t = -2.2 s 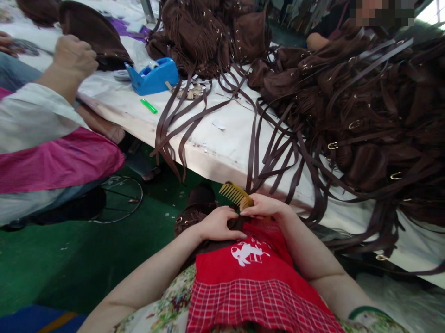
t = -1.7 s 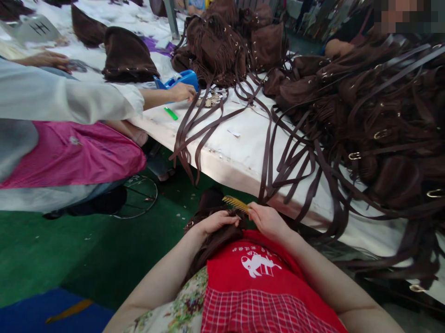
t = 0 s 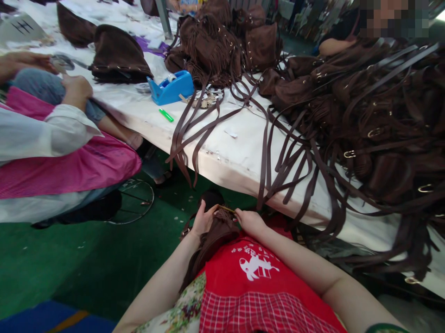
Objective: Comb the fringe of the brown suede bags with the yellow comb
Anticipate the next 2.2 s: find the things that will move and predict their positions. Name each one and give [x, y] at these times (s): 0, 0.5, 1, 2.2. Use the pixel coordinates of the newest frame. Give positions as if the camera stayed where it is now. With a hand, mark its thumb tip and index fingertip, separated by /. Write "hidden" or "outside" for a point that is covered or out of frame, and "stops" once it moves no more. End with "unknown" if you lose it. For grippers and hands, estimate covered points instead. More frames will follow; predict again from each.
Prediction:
yellow wide-tooth comb: [228, 210] [231, 206] hidden [241, 211]
left hand: [207, 200]/[225, 205] [238, 228]/[240, 226] unknown
right hand: [235, 216]/[237, 218] [237, 212]/[238, 212] [247, 217]/[248, 221] [245, 216]/[246, 219]

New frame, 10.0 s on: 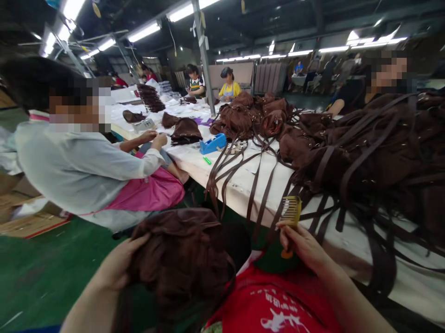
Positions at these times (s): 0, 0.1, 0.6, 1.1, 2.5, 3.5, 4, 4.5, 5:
yellow wide-tooth comb: [289, 220] [283, 222] [266, 208] [252, 245] [271, 229] [288, 228] [273, 219] [282, 223] [264, 244]
brown suede fringed bag: [182, 259] [209, 261] [235, 240] [233, 245] [231, 261] [245, 279] [245, 266] [248, 269] [245, 269]
left hand: [166, 237]/[171, 233] [185, 232]/[191, 230] [220, 214]/[223, 222] [225, 221]/[227, 228] [259, 222]/[262, 229] [281, 239]/[274, 253] [275, 224]/[277, 228] [278, 258]/[283, 258] [271, 251]/[274, 253]
right hand: [286, 228]/[277, 226] [277, 231]/[271, 227] [258, 221]/[256, 212] [263, 246]/[259, 234] [266, 263]/[263, 259] [288, 241]/[289, 240] [263, 233]/[267, 243] [269, 237]/[273, 244] [275, 252]/[271, 249]

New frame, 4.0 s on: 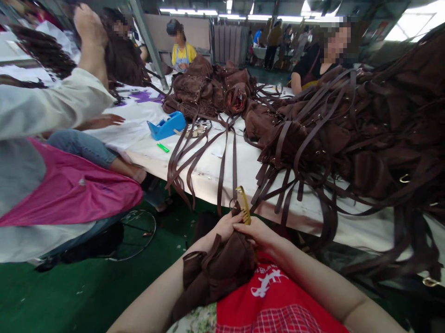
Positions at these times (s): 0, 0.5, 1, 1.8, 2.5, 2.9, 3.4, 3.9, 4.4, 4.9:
yellow wide-tooth comb: [244, 207] [253, 208] [238, 232] [238, 229] [242, 232] [258, 230] [239, 230] [252, 216] [251, 233] [248, 224]
brown suede fringed bag: [218, 265] [222, 267] [219, 266] [215, 270] [216, 272] [215, 272] [216, 275] [215, 272] [214, 270] [216, 269]
left hand: [246, 212]/[248, 214] [252, 246]/[256, 242] [244, 239]/[247, 238] [244, 233]/[241, 238] [246, 234]/[242, 246] [242, 236]/[252, 236] [242, 243]/[250, 246] [243, 235]/[247, 244] [244, 232]/[246, 238] [245, 231]/[246, 237]
right hand: [235, 225]/[239, 232] [241, 226]/[246, 231] [248, 237]/[244, 235] [251, 233]/[249, 235] [248, 236]/[250, 238] [266, 236]/[267, 243] [252, 235]/[255, 240] [261, 225]/[260, 232] [257, 237]/[260, 241] [258, 232]/[255, 234]

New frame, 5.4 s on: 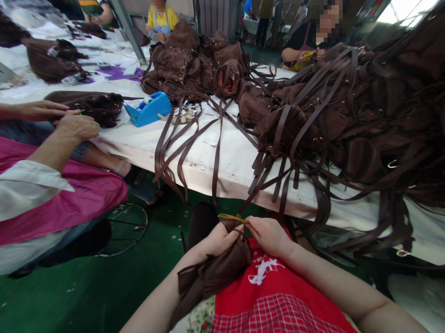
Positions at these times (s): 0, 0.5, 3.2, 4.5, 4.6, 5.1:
yellow wide-tooth comb: [235, 220] [255, 204] [230, 244] [226, 225] [233, 213] [229, 208]
brown suede fringed bag: [215, 266] [214, 267] [206, 269] [205, 263] [205, 262] [207, 268]
left hand: [244, 226]/[245, 234] [241, 224]/[240, 233] [224, 214]/[224, 203] [226, 226]/[229, 224] [227, 227]/[232, 224] [240, 244]/[246, 240]
right hand: [248, 226]/[248, 228] [260, 213]/[258, 218] [241, 257]/[239, 249] [231, 239]/[231, 236] [232, 233]/[231, 229] [231, 231]/[229, 225]

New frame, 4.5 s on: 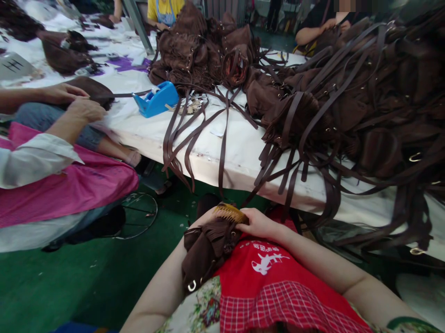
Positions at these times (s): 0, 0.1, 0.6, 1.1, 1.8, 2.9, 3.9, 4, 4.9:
yellow wide-tooth comb: [231, 214] [238, 202] [234, 197] [249, 189] [230, 214] [236, 216] [249, 214] [250, 211] [254, 215]
brown suede fringed bag: [211, 247] [211, 246] [213, 252] [211, 249] [210, 254] [211, 256] [210, 259] [210, 257] [210, 253]
left hand: [231, 215]/[234, 213] [232, 215]/[237, 213] [244, 232]/[251, 228] [236, 220]/[239, 222] [239, 219]/[233, 229] [243, 223]/[238, 234] [243, 224]/[237, 236] [244, 225]/[238, 237] [237, 220]/[238, 231]
right hand: [236, 227]/[236, 224] [237, 221]/[236, 218] [236, 219]/[235, 214] [245, 209]/[246, 198] [238, 217]/[241, 218] [244, 219]/[247, 220] [250, 217]/[253, 218] [254, 215]/[258, 218] [264, 218]/[267, 227]

